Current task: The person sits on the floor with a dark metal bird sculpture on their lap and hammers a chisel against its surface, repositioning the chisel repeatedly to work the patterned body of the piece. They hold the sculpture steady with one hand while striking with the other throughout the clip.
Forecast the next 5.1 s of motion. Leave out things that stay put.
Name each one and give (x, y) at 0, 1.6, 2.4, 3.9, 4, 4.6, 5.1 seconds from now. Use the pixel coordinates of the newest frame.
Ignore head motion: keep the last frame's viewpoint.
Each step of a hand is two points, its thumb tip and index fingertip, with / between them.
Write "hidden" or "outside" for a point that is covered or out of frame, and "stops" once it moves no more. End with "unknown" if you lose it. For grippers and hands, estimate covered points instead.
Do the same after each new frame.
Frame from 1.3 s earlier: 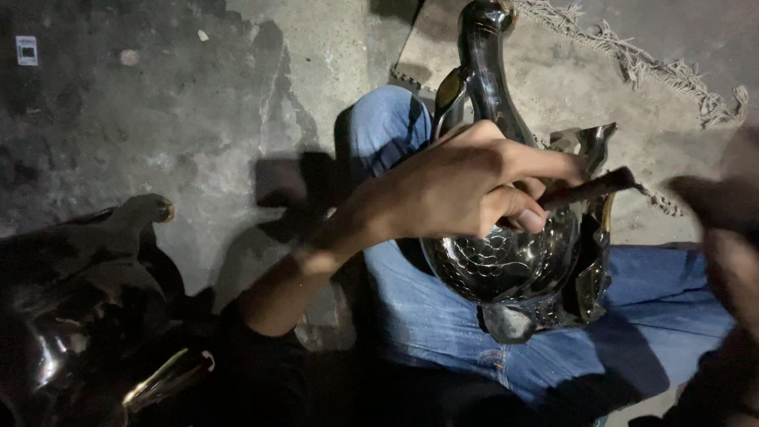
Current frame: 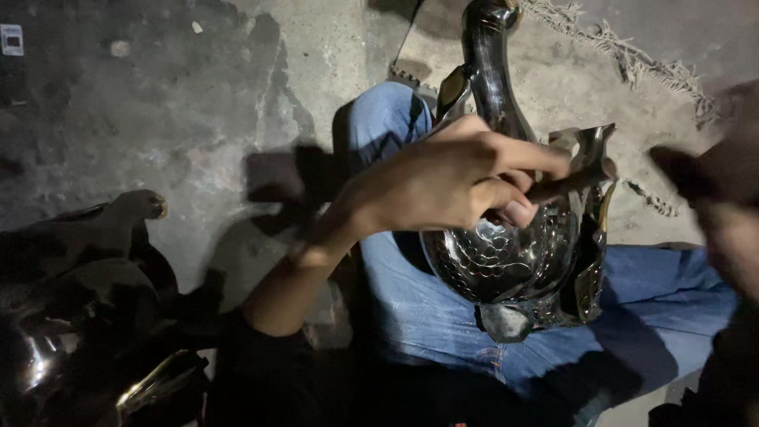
metal chisel with red tip: (560, 186) (460, 169) (440, 181) (515, 170) (524, 177) (561, 232) (513, 158)
flat wooden mallet stick: (726, 160) (459, 93) (388, 76) (653, 31) (620, 120) (716, 224) (743, 143)
left hand: (511, 205)/(522, 197) (478, 186)/(468, 182) (468, 197)/(467, 197) (492, 185)/(508, 172) (499, 194)/(521, 164) (518, 223)/(579, 212) (504, 188)/(502, 178)
right hand: (659, 198)/(691, 138) (540, 91)/(473, 7) (571, 76)/(498, 40) (657, 134)/(633, 59) (671, 150)/(646, 86) (655, 228)/(682, 177) (647, 178)/(663, 150)

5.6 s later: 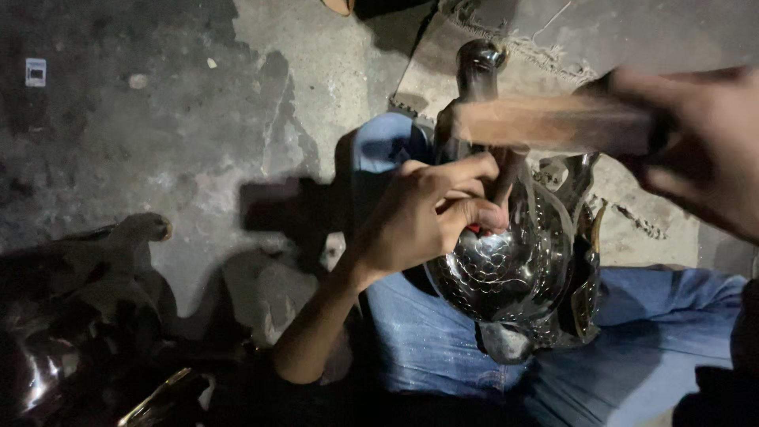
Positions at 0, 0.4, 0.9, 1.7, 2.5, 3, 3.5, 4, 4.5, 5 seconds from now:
metal chisel with red tip: (503, 185) (480, 186) (478, 186) (363, 219) (428, 270) (490, 261) (491, 258) (498, 261) (492, 265) (472, 285)
flat wooden mallet stick: (563, 126) (506, 48) (531, 61) (750, 258) (732, 347) (736, 340) (685, 277) (656, 217) (717, 145) (558, 245)
left hand: (493, 201)/(502, 193) (481, 207)/(480, 200) (477, 205)/(480, 202) (375, 225)/(365, 214) (445, 292)/(434, 272) (505, 271)/(507, 261) (511, 269)/(509, 269) (500, 268)/(505, 260) (504, 275)/(501, 267) (484, 304)/(499, 254)
right hand: (645, 164)/(628, 105) (562, 133)/(543, 61) (580, 126)/(550, 43) (634, 258)/(664, 236) (671, 316)/(718, 305) (649, 328)/(678, 315) (632, 308)/(651, 288) (627, 262)/(658, 255) (685, 215)/(704, 151) (662, 238)/(618, 173)

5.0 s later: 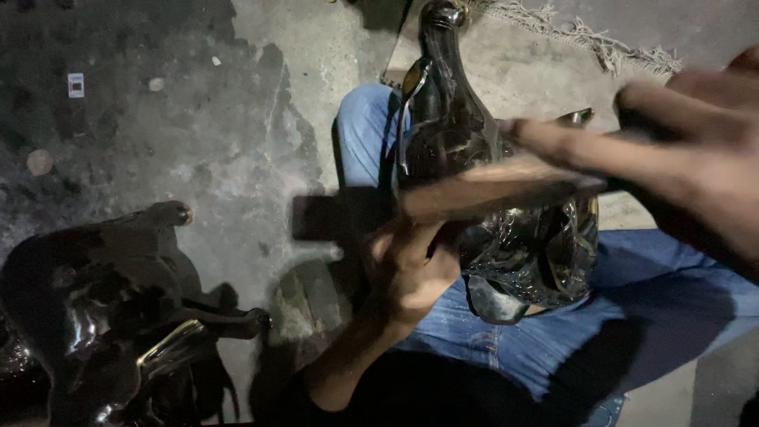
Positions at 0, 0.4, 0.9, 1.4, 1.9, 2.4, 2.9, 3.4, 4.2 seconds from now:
metal chisel with red tip: (434, 230) (473, 189) (510, 175) (538, 182) (541, 199) (495, 149) (483, 174) (502, 162) (515, 169)
flat wooden mallet stick: (516, 186) (550, 133) (649, 71) (634, 204) (722, 220) (675, 198) (696, 104) (662, 29) (596, 127)
left hand: (449, 249)/(456, 198) (472, 193)/(469, 190) (497, 192)/(511, 167) (502, 197)/(533, 173) (511, 213)/(555, 195) (518, 169)/(535, 121) (492, 188)/(476, 183) (486, 177)/(494, 157) (518, 178)/(528, 146)
right hand: (619, 169)/(562, 105) (620, 160)/(556, 73) (631, 141)/(648, 42) (618, 242)/(639, 181) (639, 232)/(717, 180) (617, 232)/(660, 207) (641, 154)/(688, 64) (648, 130)/(665, 6) (635, 199)/(627, 109)

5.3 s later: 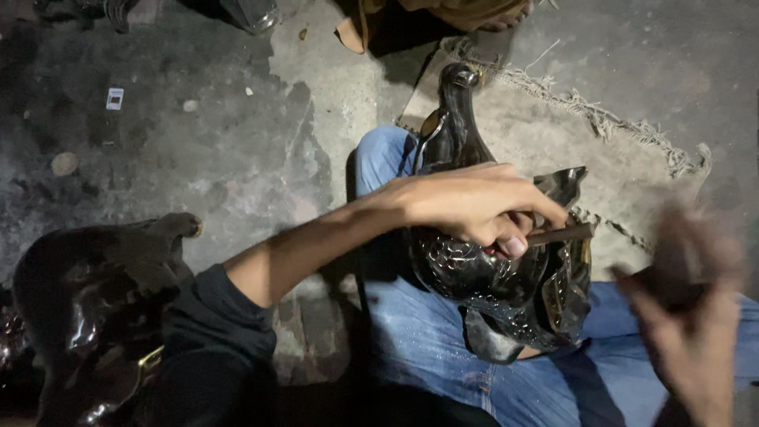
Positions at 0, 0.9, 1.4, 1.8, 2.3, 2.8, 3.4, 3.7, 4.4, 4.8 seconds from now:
metal chisel with red tip: (542, 238) (548, 251) (530, 209) (468, 209) (470, 224) (466, 238) (474, 193) (469, 201) (492, 196) (522, 189)
flat wooden mallet stick: (678, 251) (661, 305) (708, 219) (677, 203) (621, 159) (530, 202) (688, 278) (684, 214) (542, 131) (604, 135)
left hand: (518, 244)/(560, 234) (526, 255)/(561, 261) (504, 221)/(535, 202) (480, 220)/(474, 207) (473, 230)/(481, 225) (481, 238)/(479, 223) (491, 215)/(479, 202) (487, 213)/(474, 206) (486, 211)/(486, 201) (516, 207)/(521, 185)
right hand: (624, 283)/(676, 233) (592, 309)/(678, 280) (633, 264)/(682, 237) (644, 260)/(632, 206) (612, 209)/(569, 154) (615, 225)/(561, 162) (644, 285)/(671, 289) (636, 234)/(668, 213) (616, 181)/(594, 103) (650, 218)/(643, 133)

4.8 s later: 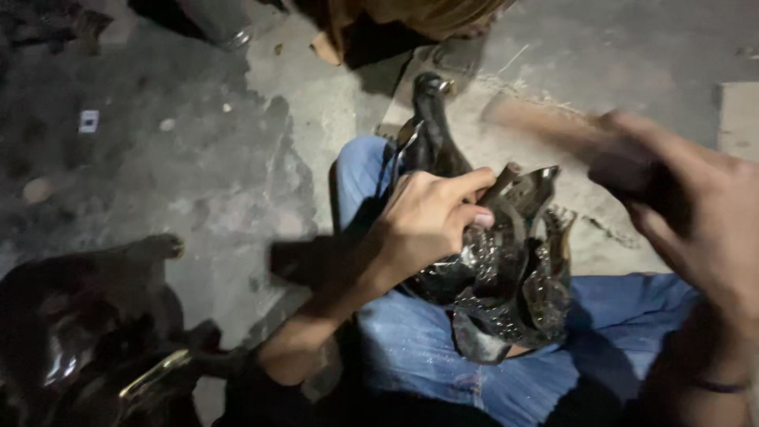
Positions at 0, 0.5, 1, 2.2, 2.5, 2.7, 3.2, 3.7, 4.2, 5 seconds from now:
metal chisel with red tip: (493, 193) (509, 201) (521, 214) (522, 212) (510, 203) (496, 191) (430, 148) (517, 173) (521, 226) (522, 221)
flat wooden mallet stick: (569, 136) (677, 125) (580, 200) (661, 176) (630, 151) (624, 96) (632, 156) (655, 209) (629, 225) (628, 222)
left hand: (490, 211)/(492, 190) (485, 221)/(514, 192) (493, 232)/(524, 217) (497, 218)/(538, 192) (488, 210)/(518, 179) (469, 209)/(491, 183) (445, 167)/(443, 154) (505, 205)/(527, 183) (492, 235)/(535, 226) (495, 224)/(548, 223)
right hand: (617, 213)/(604, 134) (591, 183)/(657, 125) (583, 246)/(598, 211) (589, 232)/(640, 211) (594, 226)/(600, 155) (564, 180)/(569, 91) (595, 238)/(591, 202) (571, 262)/(623, 221) (570, 270)/(606, 246) (577, 259)/(636, 215)

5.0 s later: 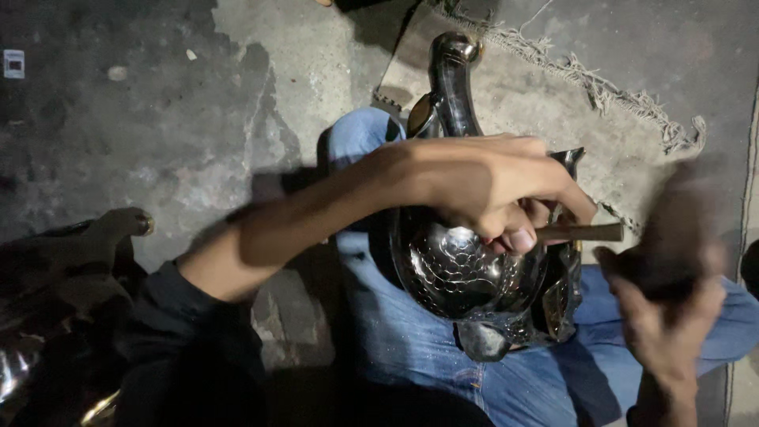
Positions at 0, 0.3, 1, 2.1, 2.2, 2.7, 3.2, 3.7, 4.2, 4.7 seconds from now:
metal chisel with red tip: (562, 234) (559, 216) (505, 178) (478, 189) (481, 193) (504, 186) (522, 186) (520, 191) (513, 198) (439, 165)
flat wooden mallet stick: (674, 231) (724, 183) (596, 100) (668, 62) (530, 140) (616, 67) (581, 129) (623, 80) (577, 157) (704, 73)
left hand: (528, 234)/(593, 237) (525, 224)/(579, 205) (494, 199)/(514, 173) (490, 207)/(477, 197) (496, 206)/(476, 194) (495, 206)/(497, 198) (498, 203)/(521, 172) (497, 210)/(516, 180) (500, 224)/(513, 204) (458, 198)/(448, 175)
right hand: (606, 266)/(685, 225) (620, 235)/(672, 196) (632, 172)/(610, 108) (614, 137)/(610, 12) (622, 165)/(564, 84) (608, 140)/(607, 2) (638, 208)/(604, 110) (629, 170)/(640, 71) (631, 229)/(610, 138) (664, 191)/(721, 91)

